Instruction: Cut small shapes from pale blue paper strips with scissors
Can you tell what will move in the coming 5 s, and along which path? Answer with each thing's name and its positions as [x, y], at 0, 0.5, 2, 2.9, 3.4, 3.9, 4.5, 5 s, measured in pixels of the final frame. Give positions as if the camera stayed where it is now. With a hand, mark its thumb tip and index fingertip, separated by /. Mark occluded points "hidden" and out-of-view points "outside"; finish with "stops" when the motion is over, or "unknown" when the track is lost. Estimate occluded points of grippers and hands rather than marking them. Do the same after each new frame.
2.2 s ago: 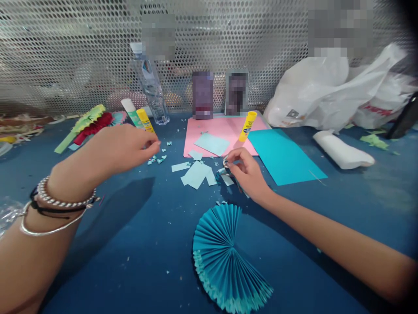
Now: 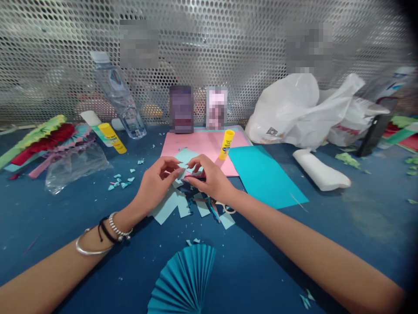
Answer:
small pale blue paper piece: [184, 172] [186, 174] [184, 180] [187, 184] [189, 183] [188, 184] [186, 183] [186, 179]
left hand: [183, 170]/[181, 166] [187, 176]/[183, 169] [184, 173]/[180, 185] [185, 176]/[185, 190] [187, 180]/[183, 193] [185, 181]/[185, 190] [187, 178]/[183, 192] [185, 172]/[187, 185]
right hand: [189, 179]/[189, 168] [185, 182]/[193, 181] [187, 189]/[191, 191] [186, 189]/[197, 191] [186, 188]/[200, 190] [189, 184]/[193, 192] [188, 191]/[191, 184] [192, 181]/[190, 184]

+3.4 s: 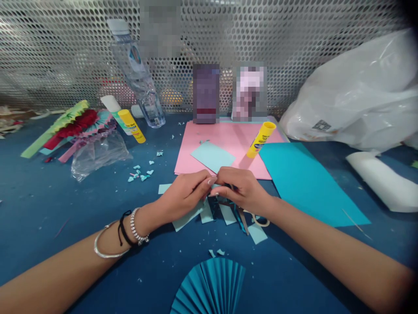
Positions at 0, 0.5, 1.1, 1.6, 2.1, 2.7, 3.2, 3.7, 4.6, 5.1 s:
small pale blue paper piece: [214, 185] [214, 186] [212, 186] [213, 181] [211, 178] [212, 178] [215, 186] [217, 184] [218, 186] [207, 173]
left hand: [213, 181]/[207, 196] [211, 183]/[209, 192] [214, 179]/[208, 195] [211, 172]/[212, 187] [211, 177]/[207, 192] [211, 180]/[207, 191] [212, 193]/[212, 199] [218, 190]/[209, 195] [221, 198]/[214, 199] [207, 175]/[209, 185]
right hand: [212, 191]/[227, 194] [216, 187]/[218, 196] [214, 195]/[219, 187] [220, 184]/[217, 187] [222, 178]/[219, 179] [216, 181]/[217, 177] [213, 188]/[222, 193] [216, 181]/[223, 193] [217, 186]/[223, 197] [233, 186]/[217, 178]

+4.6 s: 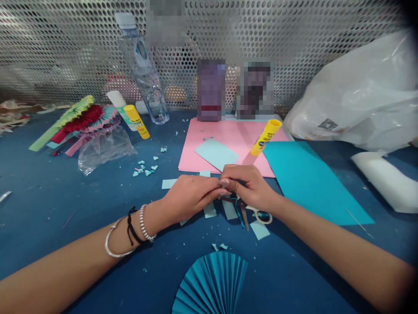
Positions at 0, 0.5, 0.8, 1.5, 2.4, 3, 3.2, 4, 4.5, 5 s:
small scissors with cream handles: [244, 208] [244, 208] [243, 207] [232, 188] [226, 178] [223, 180] [225, 178] [227, 191] stops
small pale blue paper piece: [222, 182] [212, 169] [201, 159] [205, 159] [208, 162] [208, 163] [205, 159] [212, 173] [215, 175] [215, 176]
left hand: [225, 194]/[218, 195] [212, 171]/[213, 181] [203, 161]/[209, 173] [206, 162]/[215, 165] [207, 165]/[206, 179] [208, 168]/[206, 183] [204, 159]/[208, 170] [217, 178]/[215, 180] [220, 179]/[217, 183] [220, 180]/[219, 182]
right hand: [221, 181]/[227, 192] [237, 182]/[222, 173] [261, 204]/[240, 200] [258, 189]/[240, 186] [226, 195]/[224, 190] [226, 196]/[221, 191] [227, 196]/[219, 190] [224, 221]/[233, 209] [222, 216]/[234, 212] [221, 213]/[230, 211]

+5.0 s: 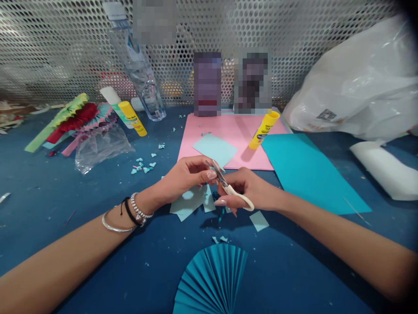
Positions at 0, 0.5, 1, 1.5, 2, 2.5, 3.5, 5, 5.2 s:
left hand: [218, 174]/[217, 176] [219, 176]/[217, 174] [219, 175]/[217, 179] [218, 177]/[218, 182] [220, 174]/[210, 181] [216, 172]/[213, 187] [212, 169]/[206, 186] stops
right hand: [219, 207]/[229, 204] [223, 200]/[230, 205] [224, 206]/[231, 207] [226, 205]/[238, 209] [222, 194]/[228, 200] [224, 196]/[230, 202] stops

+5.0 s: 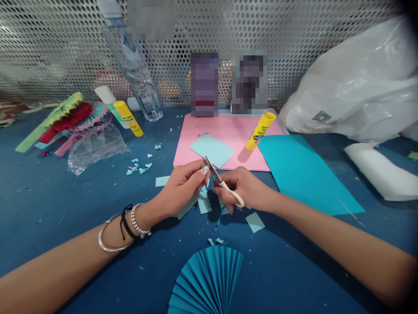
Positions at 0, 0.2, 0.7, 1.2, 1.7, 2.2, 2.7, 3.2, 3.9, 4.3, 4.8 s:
small scissors with cream handles: [222, 183] [222, 183] [225, 182] [236, 173] [236, 181] [236, 180] [236, 179] [234, 180] [233, 177] [233, 178] [230, 180]
small pale blue paper piece: [206, 169] [207, 168] [208, 170] [206, 172] [211, 179] [211, 181] [209, 179] [208, 172] stops
left hand: [207, 169]/[203, 187] [207, 169]/[204, 187] [208, 170]/[203, 187] [208, 173]/[200, 190] [209, 184]/[200, 197] [207, 187]/[198, 196] [207, 185]/[197, 196] [206, 176]/[210, 189] stops
right hand: [220, 197]/[225, 201] [219, 197]/[228, 202] [223, 198]/[231, 201] [231, 183]/[241, 190] [241, 182]/[247, 183] [245, 179]/[250, 179] [245, 177]/[247, 177] [238, 182]/[246, 181] [241, 177]/[246, 180] [238, 180]/[245, 182] [235, 182]/[242, 183]

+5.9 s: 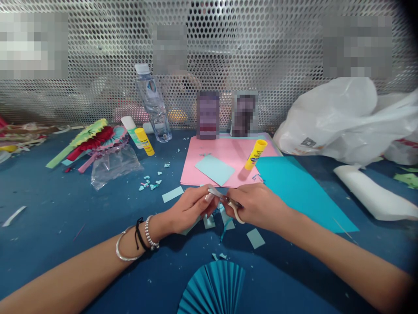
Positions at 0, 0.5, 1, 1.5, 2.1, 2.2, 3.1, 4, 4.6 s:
small scissors with cream handles: [227, 201] [227, 198] [243, 203] [232, 202] [228, 188] stops
small pale blue paper piece: [212, 191] [212, 190] [205, 185] [212, 192] [215, 199] [216, 199] hidden hidden hidden
left hand: [211, 196]/[213, 211] [210, 195]/[213, 210] [207, 188]/[205, 205] [211, 196]/[207, 209] [212, 203]/[206, 212] [212, 204]/[207, 212] [214, 207]/[210, 213] stops
right hand: [231, 200]/[235, 204] [229, 197]/[233, 200] [250, 207]/[229, 190] [243, 208]/[226, 188] [219, 202]/[226, 212] [219, 202]/[225, 213] [220, 204]/[226, 215] [220, 206]/[228, 217] [221, 207]/[227, 219]

